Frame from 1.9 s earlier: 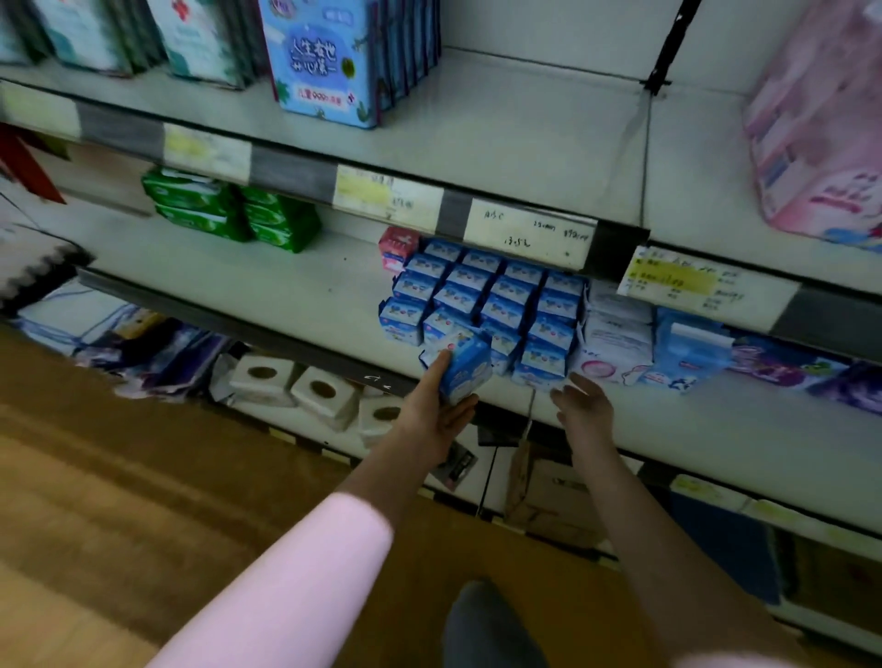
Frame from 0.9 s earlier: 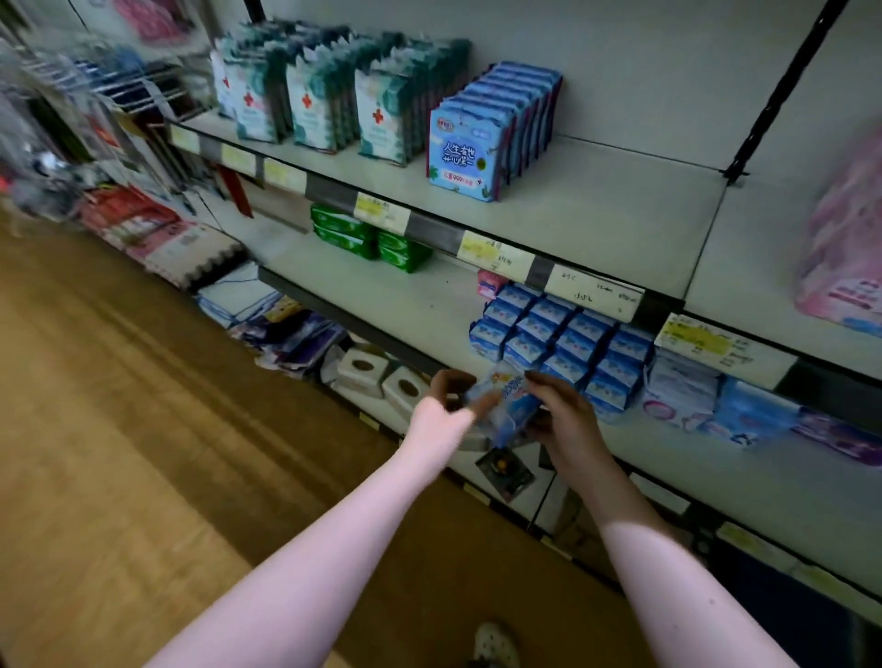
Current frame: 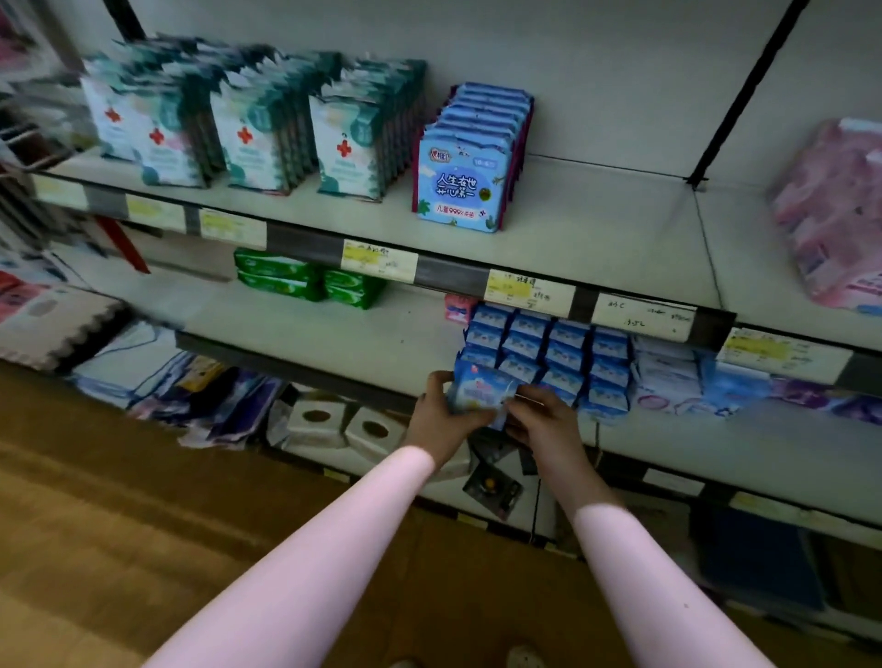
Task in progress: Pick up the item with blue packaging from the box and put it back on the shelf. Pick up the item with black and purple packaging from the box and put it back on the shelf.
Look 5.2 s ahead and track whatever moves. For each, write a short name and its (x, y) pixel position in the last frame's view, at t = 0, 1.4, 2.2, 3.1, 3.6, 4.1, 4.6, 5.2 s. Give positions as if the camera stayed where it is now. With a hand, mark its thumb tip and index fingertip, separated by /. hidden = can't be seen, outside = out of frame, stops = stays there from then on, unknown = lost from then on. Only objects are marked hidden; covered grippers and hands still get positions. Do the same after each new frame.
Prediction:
small light blue pack: (482, 393) (470, 377) stops
left hand: (495, 409)/(460, 377) (542, 414)/(532, 394) outside outside unknown
right hand: (501, 398)/(508, 388) (572, 442)/(567, 436) outside unknown

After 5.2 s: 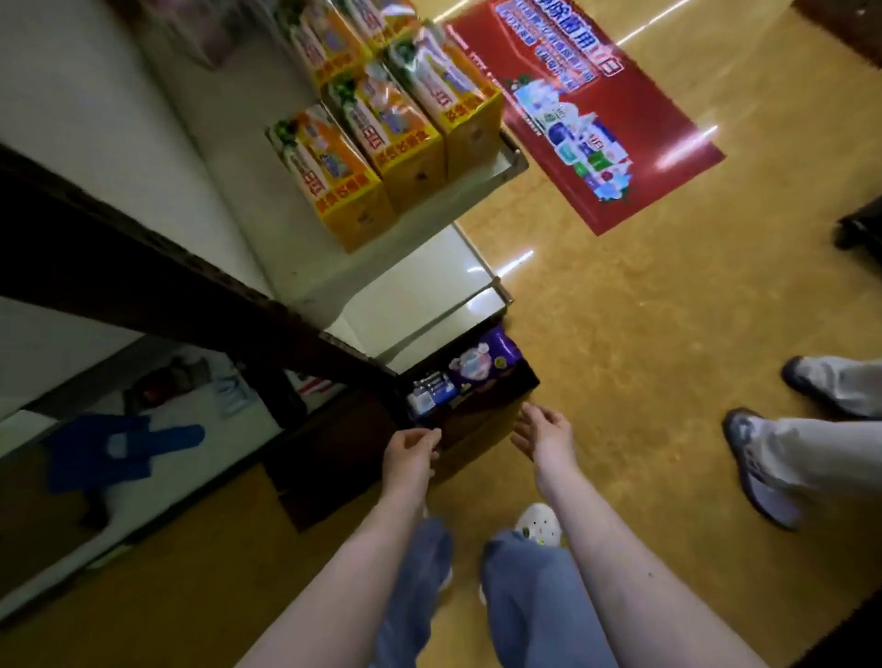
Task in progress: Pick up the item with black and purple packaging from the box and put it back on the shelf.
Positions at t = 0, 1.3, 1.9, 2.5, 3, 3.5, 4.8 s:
purple sanitary pad pack: (482, 361) (489, 364) (483, 379) outside hidden hidden hidden
black and blue sanitary pad pack: (430, 394) (430, 398) (349, 460) outside hidden hidden hidden
left hand: (434, 431)/(432, 434) (429, 390)/(430, 408) (342, 460)/(326, 487) outside unknown
right hand: (523, 406)/(522, 408) (482, 372)/(508, 366) (468, 413)/(508, 376) outside/(122, 646) unknown

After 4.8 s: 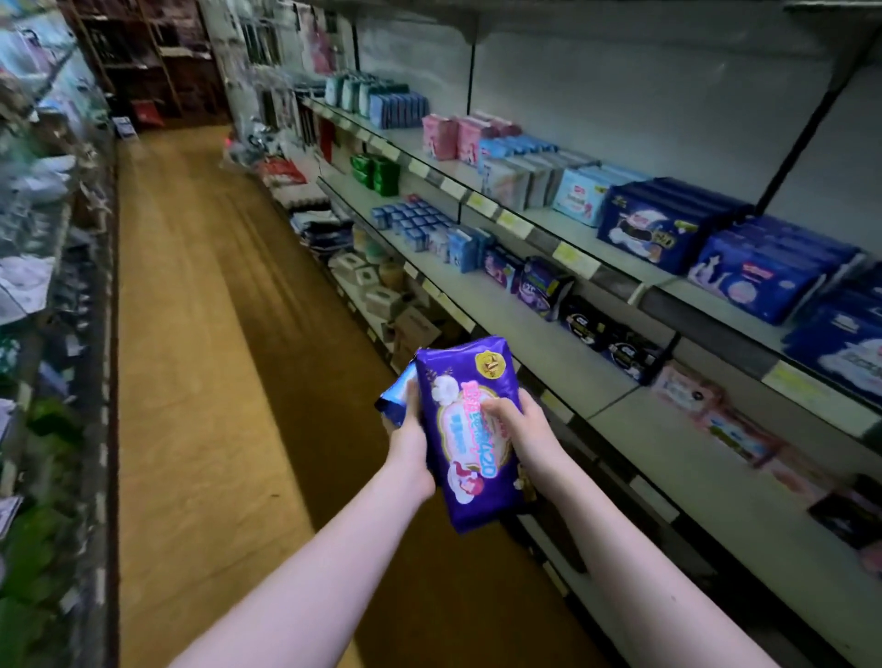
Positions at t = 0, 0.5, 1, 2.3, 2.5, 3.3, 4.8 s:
purple sanitary pad pack: (473, 431) (392, 379) (399, 276) (449, 249) (470, 266) (478, 265) (478, 265)
black and blue sanitary pad pack: (398, 395) (342, 380) (353, 293) (414, 247) (435, 259) (443, 267) (457, 319)
left hand: (423, 377)/(432, 399) (349, 344)/(394, 371) (363, 262)/(397, 280) (410, 223)/(405, 231) (430, 237)/(428, 242) (435, 241)/(438, 257) (442, 281)/(447, 292)
right hand: (473, 398)/(485, 395) (387, 351)/(407, 342) (410, 282)/(436, 280) (445, 257)/(467, 257) (465, 273)/(488, 272) (477, 269)/(488, 274) (440, 301)/(461, 303)

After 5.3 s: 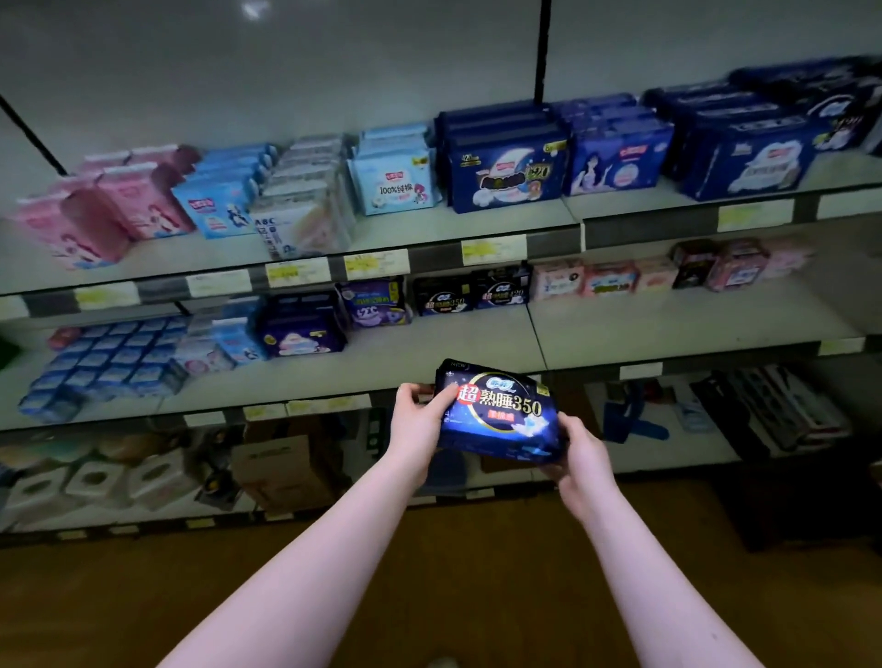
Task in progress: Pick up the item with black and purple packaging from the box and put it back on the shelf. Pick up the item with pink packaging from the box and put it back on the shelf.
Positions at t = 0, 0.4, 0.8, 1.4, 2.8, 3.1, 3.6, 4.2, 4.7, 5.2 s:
black and blue sanitary pad pack: (498, 410) (458, 372) (457, 334) (445, 313) (417, 317) stops
left hand: (456, 385)/(437, 393) (419, 350)/(412, 353) (432, 328)/(428, 327) (430, 321)/(418, 314) (721, 367)/(724, 356) outside outside outside outside outside
right hand: (556, 417)/(543, 418) (483, 359)/(477, 364) (481, 331)/(478, 330) (467, 321)/(473, 319) (803, 388)/(775, 378) outside outside outside outside outside

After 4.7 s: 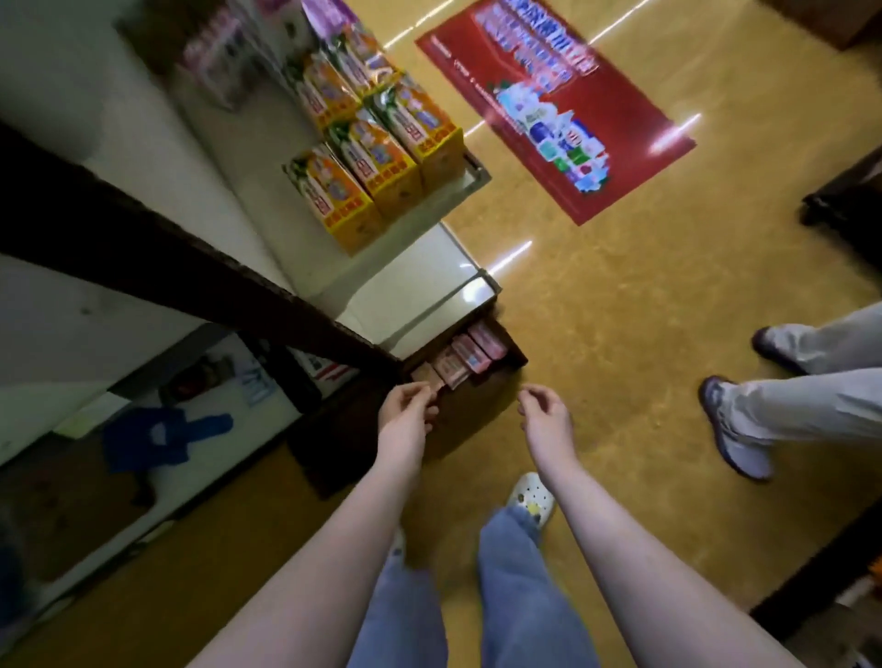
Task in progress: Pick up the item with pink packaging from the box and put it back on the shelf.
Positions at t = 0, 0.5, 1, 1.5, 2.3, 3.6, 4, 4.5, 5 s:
pink panty liner pack: (487, 340) (487, 340) (484, 339) (485, 348) (484, 359) outside outside outside outside
pink panty liner pack: (470, 354) (470, 354) (468, 354) (469, 363) (458, 372) outside outside outside outside
left hand: (424, 386)/(429, 381) (474, 354)/(468, 352) (474, 357)/(463, 365) (463, 371)/(462, 371) (461, 367)/(445, 370) outside unknown
right hand: (522, 388)/(515, 384) (505, 346)/(502, 343) (486, 355)/(494, 339) (482, 360)/(496, 349) (477, 367)/(494, 356) outside outside unknown

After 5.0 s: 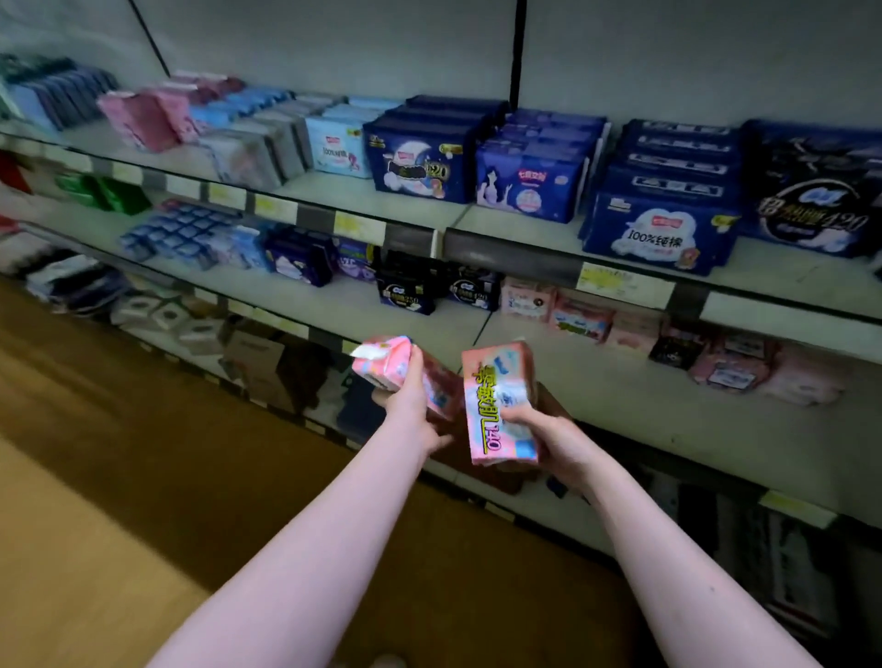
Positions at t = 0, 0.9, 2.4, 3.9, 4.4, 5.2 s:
pink panty liner pack: (499, 404) (526, 349) (561, 328) stops
pink panty liner pack: (407, 375) (451, 331) (513, 351) (506, 367) (561, 357) (550, 344)
left hand: (424, 332)/(410, 377) (462, 320)/(467, 332) (505, 335)/(524, 370) (504, 356)/(497, 335) (552, 351)/(540, 348) (547, 369)/(528, 354)
right hand: (487, 424)/(484, 413) (534, 371)/(559, 352) (555, 360)/(537, 363) (535, 392)/(525, 391) (587, 358)/(578, 354) (600, 391)/(602, 385)

